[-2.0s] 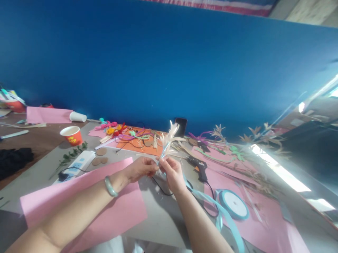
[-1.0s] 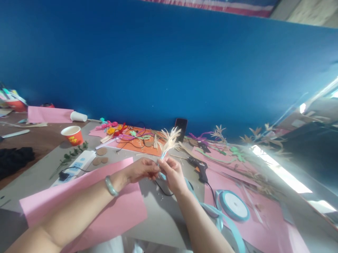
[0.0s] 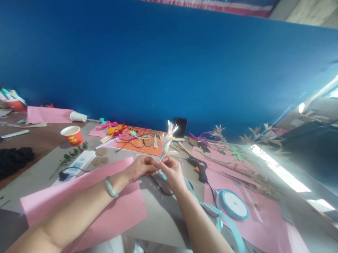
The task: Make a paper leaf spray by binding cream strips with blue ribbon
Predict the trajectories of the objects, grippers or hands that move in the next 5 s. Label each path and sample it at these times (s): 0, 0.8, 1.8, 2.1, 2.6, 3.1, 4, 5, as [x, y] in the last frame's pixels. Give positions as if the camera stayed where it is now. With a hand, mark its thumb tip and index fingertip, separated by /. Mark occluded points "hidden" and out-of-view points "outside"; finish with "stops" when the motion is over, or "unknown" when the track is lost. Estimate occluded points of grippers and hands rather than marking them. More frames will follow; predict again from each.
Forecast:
left hand: [160, 167]/[155, 169] [159, 170]/[155, 174] [159, 168]/[154, 170] [160, 169]/[154, 170] [159, 169]/[156, 173] [157, 169]/[158, 174] [157, 165]/[158, 168] [156, 156]/[158, 167]

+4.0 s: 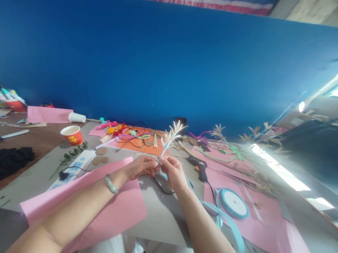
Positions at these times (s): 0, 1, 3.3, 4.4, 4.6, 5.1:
cream paper leaf spray: [170, 139] [170, 141] [140, 136] [138, 137] [139, 137] [140, 137]
black hot glue gun: [200, 166] [200, 166] hidden [168, 163] [165, 165] [164, 165]
light blue ribbon strand: [211, 209] [211, 208] [156, 174] stops
left hand: [157, 164]/[158, 167] [156, 155]/[159, 166] [147, 148]/[146, 149] [146, 147]/[144, 150] [147, 148]/[146, 150] [149, 149]/[147, 151]

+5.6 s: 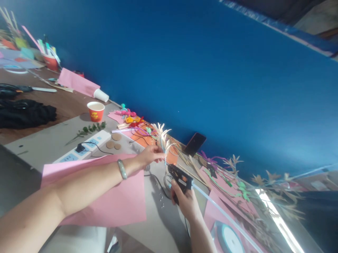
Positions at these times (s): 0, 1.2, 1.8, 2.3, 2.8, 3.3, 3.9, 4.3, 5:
cream paper leaf spray: [163, 139] [162, 139] [162, 138] [167, 144] [167, 142] [167, 145] [171, 149] [174, 153] [175, 154]
black hot glue gun: [180, 179] [181, 179] [209, 180] [216, 186] [219, 195] stops
light blue ribbon strand: [168, 183] [168, 183] [168, 183] [168, 183] [168, 183] [168, 183] [221, 246] [223, 246] [219, 242]
left hand: [167, 156]/[163, 156] [167, 155]/[164, 156] [167, 153]/[163, 153] [169, 159]/[164, 159] [171, 160]/[165, 159] [172, 162]/[166, 162] [173, 168]/[168, 167] [176, 174]/[170, 172] [176, 176]/[170, 173]
right hand: [172, 179]/[173, 197] [174, 180]/[174, 196] [203, 178]/[206, 184] [211, 186]/[226, 193] [189, 180]/[197, 169] [184, 183]/[188, 168] [179, 182]/[176, 180] [176, 186]/[173, 189] [175, 187]/[175, 190]

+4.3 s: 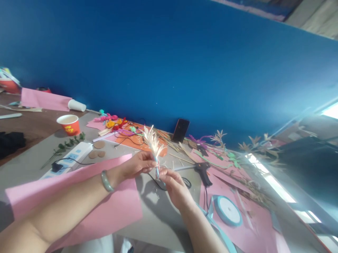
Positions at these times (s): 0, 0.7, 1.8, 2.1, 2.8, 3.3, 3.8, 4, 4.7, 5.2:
cream paper leaf spray: [153, 144] [155, 145] [152, 142] [152, 142] [147, 139] [149, 142] [148, 143] [148, 144] [156, 142] [152, 145]
light blue ribbon strand: [210, 216] [206, 215] [204, 212] stops
left hand: [158, 164]/[154, 164] [159, 166]/[154, 165] [158, 162]/[154, 162] [158, 162]/[155, 163] [155, 154]/[150, 155] [158, 160]/[153, 160] [160, 161]/[154, 163] [161, 162]/[156, 165] [161, 164]/[157, 171] [161, 165]/[154, 168]
right hand: [161, 175]/[160, 179] [160, 176]/[161, 179] [161, 175]/[161, 177] [160, 174]/[162, 178] [164, 172]/[165, 167] [160, 172]/[160, 168] [161, 171]/[160, 171] [162, 171]/[161, 171] [161, 171]/[159, 172] [159, 172]/[158, 173]

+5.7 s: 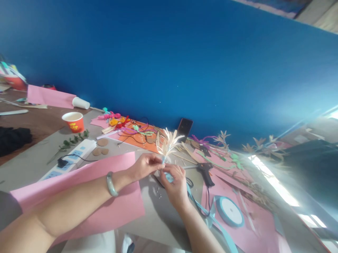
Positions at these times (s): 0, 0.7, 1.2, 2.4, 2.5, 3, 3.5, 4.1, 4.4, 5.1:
cream paper leaf spray: [167, 145] [159, 137] [157, 136] [161, 140] [162, 141] [163, 144] [157, 144] [164, 144] [162, 144] [174, 147]
left hand: [165, 166]/[161, 166] [161, 158]/[155, 160] [161, 157]/[153, 158] [164, 161]/[156, 164] [165, 163]/[157, 165] [166, 167]/[163, 167] [166, 168]/[160, 171] [165, 167]/[161, 169] [166, 167]/[162, 172] [166, 170]/[164, 170]
right hand: [162, 171]/[160, 172] [169, 169]/[173, 162] [178, 165]/[175, 180] [162, 172]/[162, 169] [161, 172]/[159, 170] [160, 171]/[158, 178] [160, 173]/[160, 178] [160, 170]/[156, 177] [160, 172]/[160, 178] [160, 171]/[156, 179]

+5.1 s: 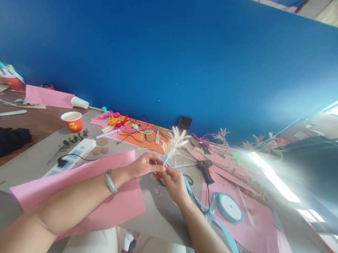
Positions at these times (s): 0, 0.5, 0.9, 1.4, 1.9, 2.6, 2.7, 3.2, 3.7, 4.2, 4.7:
cream paper leaf spray: [173, 145] [168, 144] [158, 143] [165, 143] [163, 141] [165, 142] [169, 143] [162, 140] [163, 141] [163, 141] [158, 141]
left hand: [166, 168]/[164, 168] [165, 165]/[161, 169] [165, 166]/[159, 166] [165, 166]/[162, 170] [165, 167]/[160, 167] [164, 166]/[159, 166] [165, 166]/[163, 167] [165, 166]/[160, 164] [164, 165]/[157, 166] stops

